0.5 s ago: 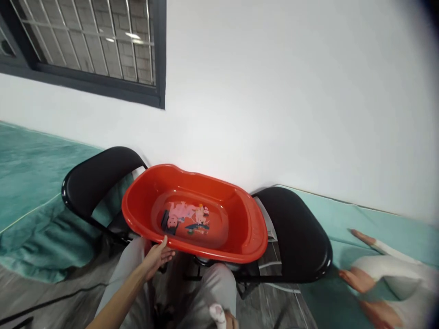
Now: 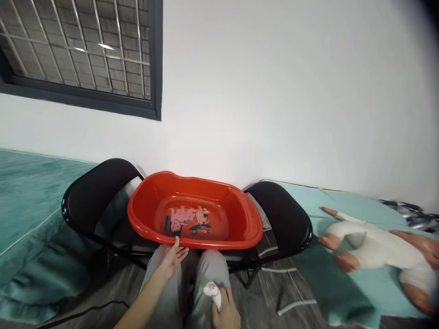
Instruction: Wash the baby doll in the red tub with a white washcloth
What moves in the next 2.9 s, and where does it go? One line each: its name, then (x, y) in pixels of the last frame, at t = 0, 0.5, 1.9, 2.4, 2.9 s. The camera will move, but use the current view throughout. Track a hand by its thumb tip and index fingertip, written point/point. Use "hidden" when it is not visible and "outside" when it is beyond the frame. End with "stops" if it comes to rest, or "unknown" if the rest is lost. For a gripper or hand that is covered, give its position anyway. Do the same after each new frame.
red plastic baby tub: (194, 212) (194, 212) (188, 225) stops

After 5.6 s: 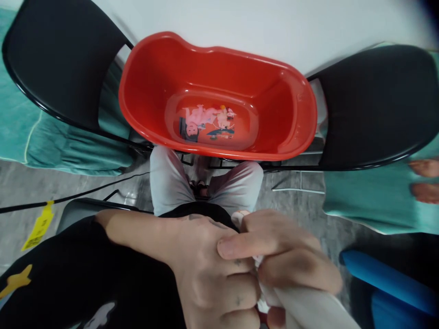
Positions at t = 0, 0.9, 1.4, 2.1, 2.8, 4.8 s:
white printed washcloth: hidden (330, 323) (353, 317) (278, 293) (263, 225) (202, 171)

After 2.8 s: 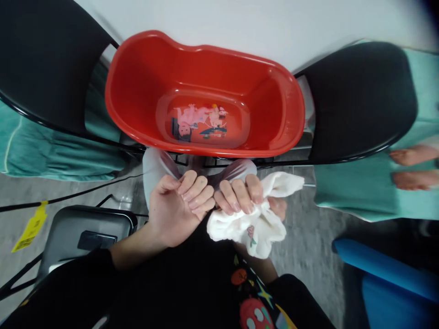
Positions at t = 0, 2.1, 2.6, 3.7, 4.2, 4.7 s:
white printed washcloth: (254, 222) (195, 171) (201, 176) (183, 173) (199, 187) (198, 178)
left hand: (188, 178)/(176, 195) (189, 165)/(187, 160) (194, 177)/(198, 173) (175, 176)/(179, 156) (194, 169)/(201, 169) (189, 168)/(186, 165)
right hand: (274, 200)/(254, 204) (204, 181)/(202, 169) (215, 174)/(212, 172) (211, 174)/(209, 168) (203, 178)/(200, 172) (205, 180)/(200, 176)

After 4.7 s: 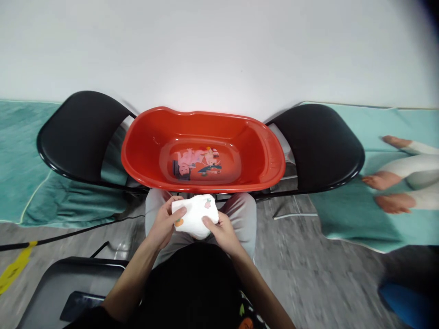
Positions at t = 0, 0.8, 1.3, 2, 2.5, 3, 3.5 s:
white printed washcloth: (195, 216) (197, 216) (202, 223) (205, 218) (200, 224) (197, 216) (195, 209)
left hand: (187, 207)/(184, 204) (178, 199)/(188, 193) (196, 214)/(200, 212) (183, 217)/(192, 220) (196, 213)/(199, 204) unknown
right hand: (202, 217)/(198, 214) (204, 220)/(200, 220) (209, 215)/(209, 203) (213, 223)/(213, 228) (218, 215)/(221, 218) (216, 204)/(212, 209) (206, 209)/(210, 212)

